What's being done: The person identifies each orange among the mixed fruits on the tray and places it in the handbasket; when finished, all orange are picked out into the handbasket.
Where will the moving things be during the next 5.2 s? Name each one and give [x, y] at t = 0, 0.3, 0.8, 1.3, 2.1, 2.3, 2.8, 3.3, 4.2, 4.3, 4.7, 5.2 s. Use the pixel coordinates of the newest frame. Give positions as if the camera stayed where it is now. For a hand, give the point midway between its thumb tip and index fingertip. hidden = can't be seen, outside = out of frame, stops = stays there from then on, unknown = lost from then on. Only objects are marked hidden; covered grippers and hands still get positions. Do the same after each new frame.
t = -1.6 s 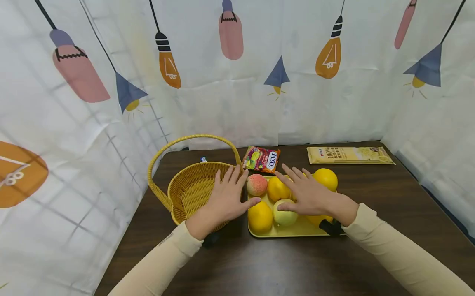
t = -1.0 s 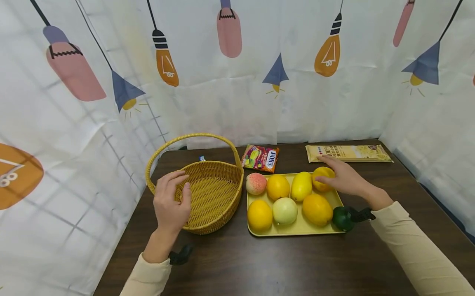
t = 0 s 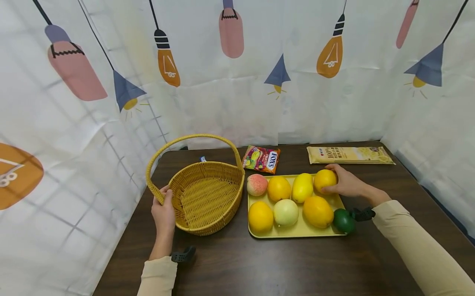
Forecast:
orange: [324, 181] [328, 172] [308, 165] [271, 171] [233, 192] [225, 197] [221, 199] [207, 204] [194, 213] [194, 213] [194, 207] [202, 206]
right hand: [319, 179] [321, 169] [302, 161] [266, 168] [223, 189] [214, 197] [207, 201] [192, 205] [185, 205] [185, 206] [185, 206] [198, 209]

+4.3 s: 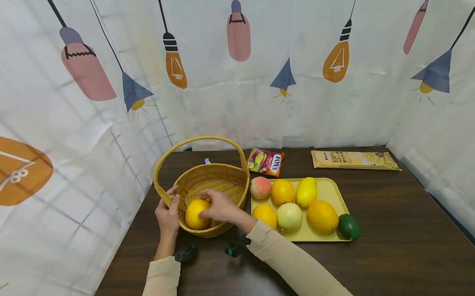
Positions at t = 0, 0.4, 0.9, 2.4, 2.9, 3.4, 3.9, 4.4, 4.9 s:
orange: [198, 214] [199, 208] [206, 207] stops
orange: [322, 217] [322, 217] [322, 217] [322, 217] [322, 217] [322, 217] [322, 214] [323, 214] [325, 205]
right hand: [189, 206] [190, 206] [203, 210] [306, 196] [314, 196] [317, 206] [314, 215] [314, 216] [318, 205]

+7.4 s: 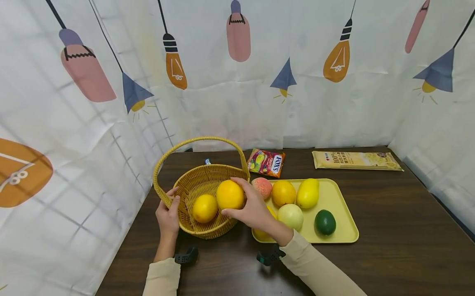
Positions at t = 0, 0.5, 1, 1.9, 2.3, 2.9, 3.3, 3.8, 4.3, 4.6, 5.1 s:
orange: [230, 196] [224, 189] [220, 185] [216, 184] [207, 186] stops
right hand: [218, 195] [212, 187] [209, 183] [207, 182] [205, 182] [214, 187] [235, 189] [260, 183] [281, 178] [283, 179] [276, 187]

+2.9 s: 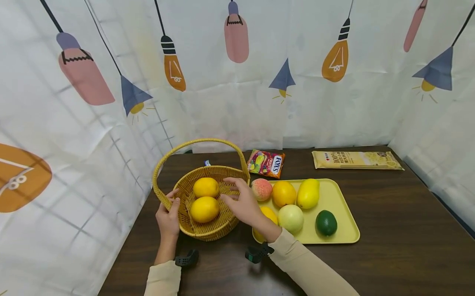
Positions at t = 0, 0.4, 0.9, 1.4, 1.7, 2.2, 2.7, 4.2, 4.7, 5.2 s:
orange: [284, 194] [284, 194] [284, 194] [284, 194] [284, 194] [284, 194] [283, 194] [269, 179] [248, 192] [239, 198]
right hand: [214, 189] [235, 190] [259, 184] [281, 178] [283, 180] [276, 188] [273, 191] [260, 176] [237, 190] [227, 197]

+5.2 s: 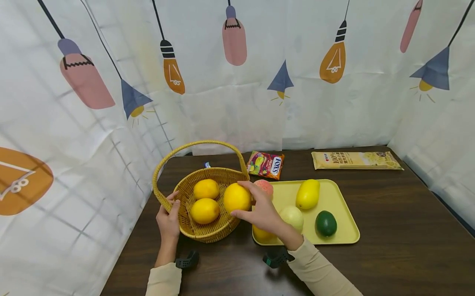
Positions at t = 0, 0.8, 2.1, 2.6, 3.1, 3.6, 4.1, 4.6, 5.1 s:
orange: [237, 199] [225, 202] [228, 186] stops
orange: [262, 233] [262, 233] [262, 233] [262, 233] [262, 233] [260, 226] [261, 226] [260, 221] [260, 219]
right hand: [226, 198] [212, 203] [228, 207] [243, 217] [245, 223] [248, 230] [249, 231] [247, 224] [246, 221]

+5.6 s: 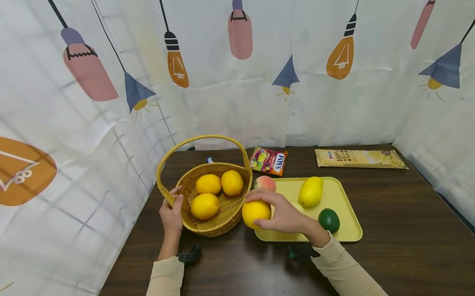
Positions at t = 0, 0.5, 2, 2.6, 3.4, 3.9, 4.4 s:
orange: [256, 214] [237, 203] [228, 205] stops
right hand: [242, 215] [224, 201] [223, 202] [234, 197] [261, 190] [269, 184] [266, 187]

